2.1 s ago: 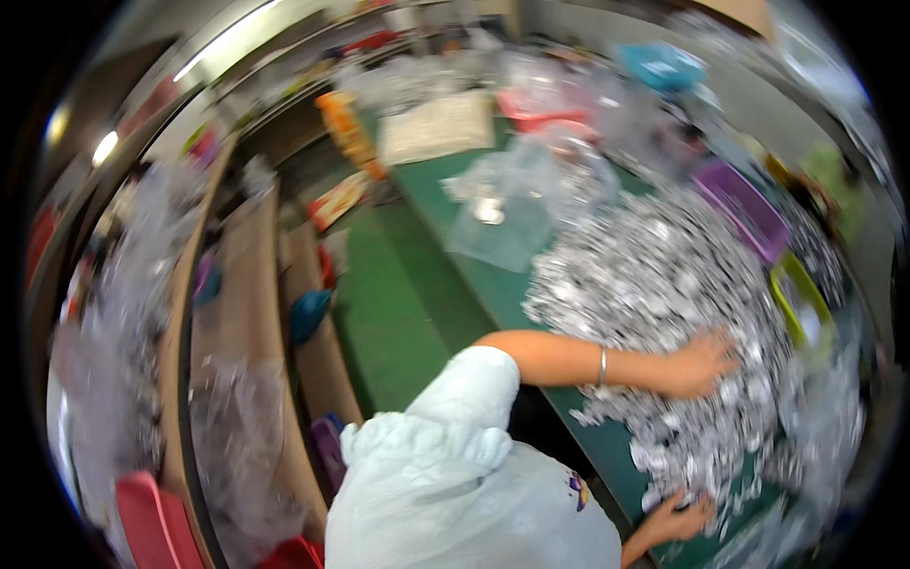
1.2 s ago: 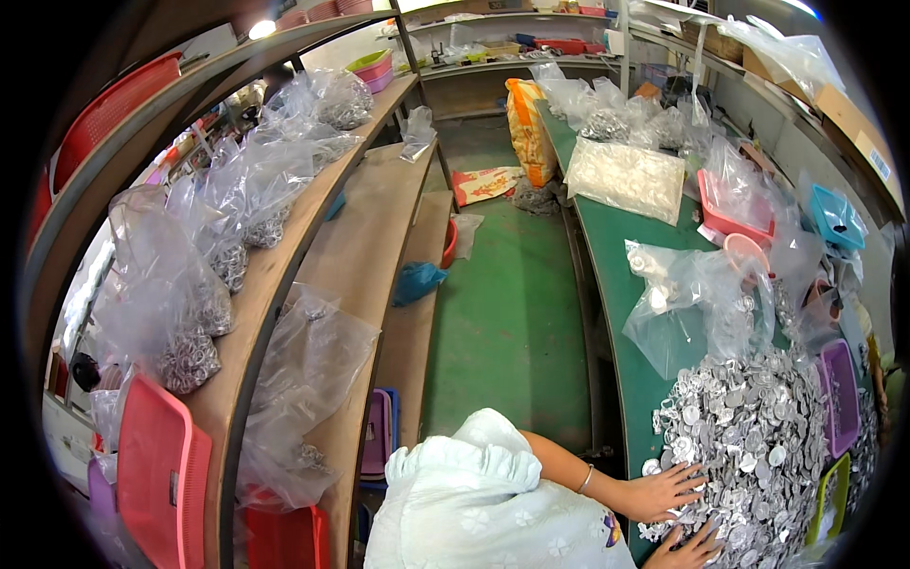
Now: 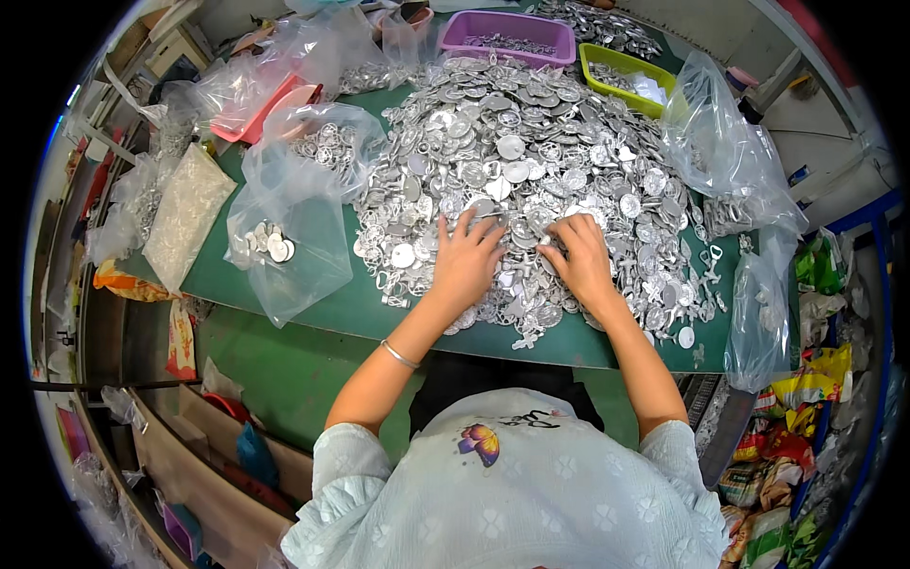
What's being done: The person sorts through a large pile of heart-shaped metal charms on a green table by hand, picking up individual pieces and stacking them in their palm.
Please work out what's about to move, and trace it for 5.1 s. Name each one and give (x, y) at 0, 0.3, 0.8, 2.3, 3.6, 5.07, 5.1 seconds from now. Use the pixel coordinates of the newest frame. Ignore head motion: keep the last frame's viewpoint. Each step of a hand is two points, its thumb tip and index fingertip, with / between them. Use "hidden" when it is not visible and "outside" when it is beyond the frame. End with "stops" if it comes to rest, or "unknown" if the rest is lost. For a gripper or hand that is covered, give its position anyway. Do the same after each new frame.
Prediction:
left hand: (499, 250)/(502, 230) (471, 259)/(488, 238) (474, 265)/(489, 239) (540, 295)/(548, 262) (596, 283)/(590, 274) (547, 334)/(550, 307) (545, 328)/(553, 308)
right hand: (543, 247)/(553, 229) (565, 263)/(572, 255) (629, 236)/(631, 222) (582, 282)/(594, 277) (578, 253)/(568, 250) (620, 293)/(611, 292) (616, 297)/(606, 295)

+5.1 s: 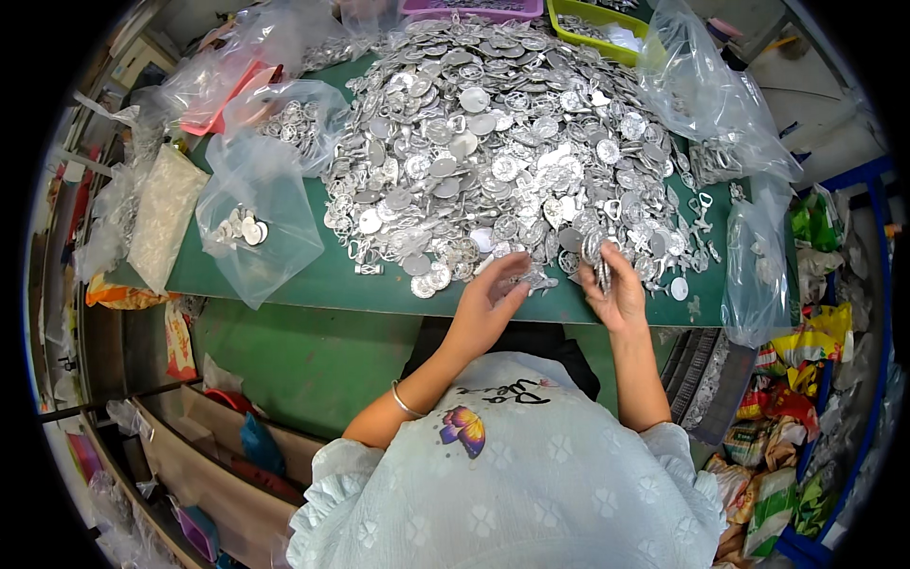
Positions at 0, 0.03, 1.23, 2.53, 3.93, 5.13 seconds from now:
handful of silver metal charms: (597, 262) (592, 262) (525, 347) (515, 346) (509, 347) (487, 342)
left hand: (526, 291)/(528, 262) (524, 285)/(532, 264) (529, 305)/(556, 325) (525, 316)/(543, 326) (517, 316)/(535, 323) (484, 307)/(508, 315)
right hand: (603, 244)/(594, 243) (599, 249)/(589, 247) (526, 250)/(540, 236) (509, 268)/(517, 233) (499, 276)/(511, 265) (476, 282)/(477, 256)

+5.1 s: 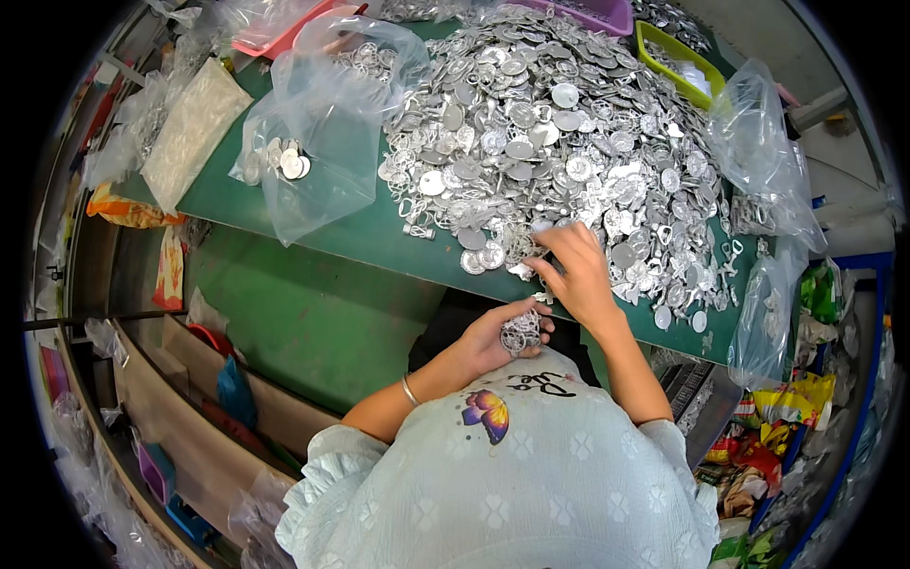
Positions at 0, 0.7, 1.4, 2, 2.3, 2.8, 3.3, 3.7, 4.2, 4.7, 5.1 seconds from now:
handful of silver metal charms: (520, 331) (521, 314) hidden hidden hidden (501, 354) (513, 353) (501, 342) (506, 352) (495, 354) (484, 354)
left hand: (526, 296)/(546, 310) (503, 271)/(546, 289) (517, 266)/(540, 275) (472, 286)/(500, 290) (465, 294)/(497, 299) (491, 309)/(522, 333) (526, 319)/(544, 350) (512, 301)/(538, 322) (519, 309)/(546, 340) (509, 317)/(532, 329) (494, 312)/(519, 333)
right hand: (530, 270)/(537, 245) (542, 293)/(540, 282) (513, 256)/(500, 227) (481, 257)/(464, 229) (483, 252)/(467, 223) (521, 232)/(523, 213) (587, 229)/(596, 210) (545, 265)/(551, 258) (547, 236)/(556, 216) (535, 204)/(535, 170) (510, 216)/(511, 195)

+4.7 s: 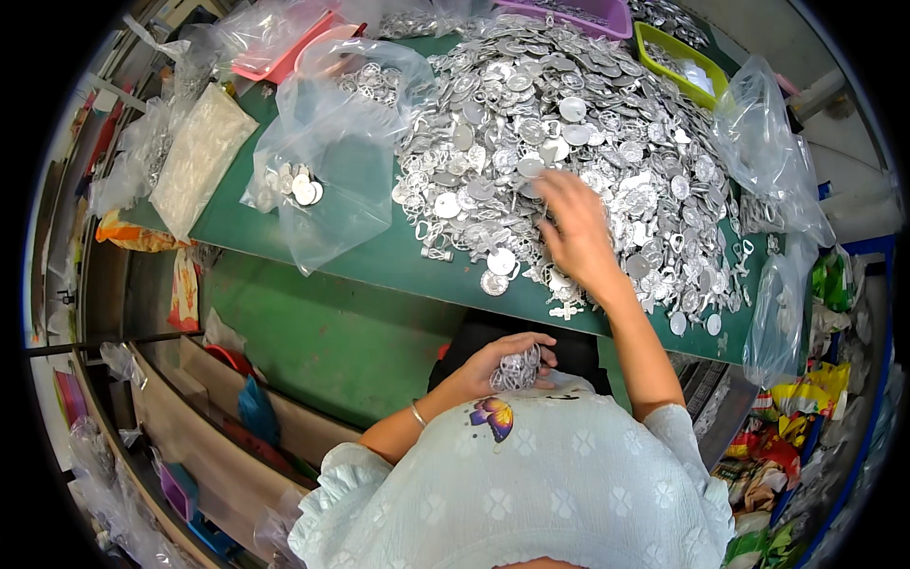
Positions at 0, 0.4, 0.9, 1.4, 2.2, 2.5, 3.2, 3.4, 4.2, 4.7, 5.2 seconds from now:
handful of silver metal charms: (516, 368) (505, 369) (491, 357) (480, 349) (471, 307) (477, 321) (490, 325) (489, 325) (478, 305) (495, 269) (497, 270)
left hand: (529, 332)/(550, 342) (514, 329)/(538, 347) (491, 315)/(520, 325) (481, 310)/(504, 309) (453, 266)/(479, 259) (465, 276)/(484, 284) (470, 280)/(500, 277) (469, 281)/(498, 275) (453, 262)/(479, 254) (469, 234)/(496, 228) (471, 233)/(496, 227)
right hand: (548, 221)/(547, 188) (524, 234)/(525, 213) (508, 214)/(508, 199) (475, 249)/(482, 240) (511, 225)/(516, 212) (535, 212)/(540, 202) (507, 249)/(513, 225) (509, 245)/(516, 220) (507, 242)/(515, 234) (511, 227)/(518, 217) (536, 191)/(538, 174)

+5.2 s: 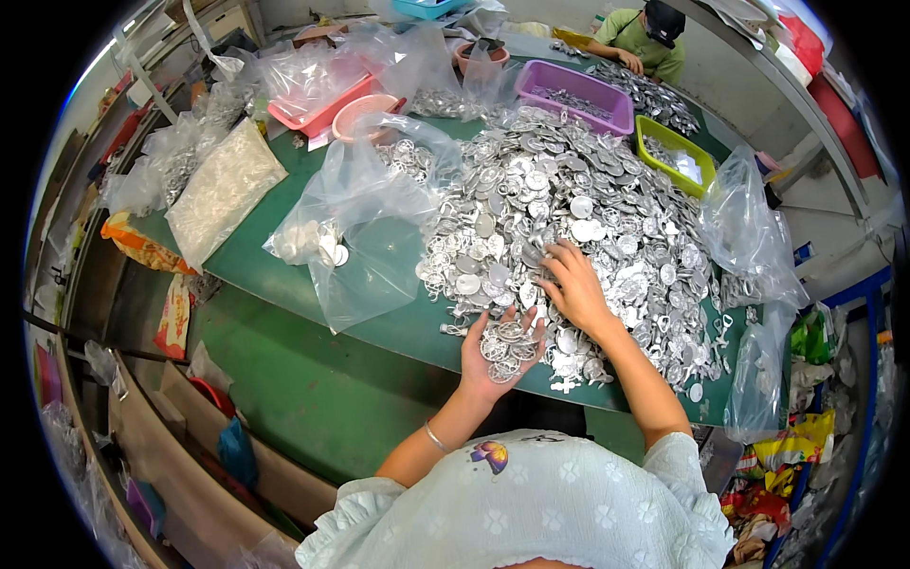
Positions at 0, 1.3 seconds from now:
right hand: (543, 278)/(547, 262) (535, 302)/(546, 274)

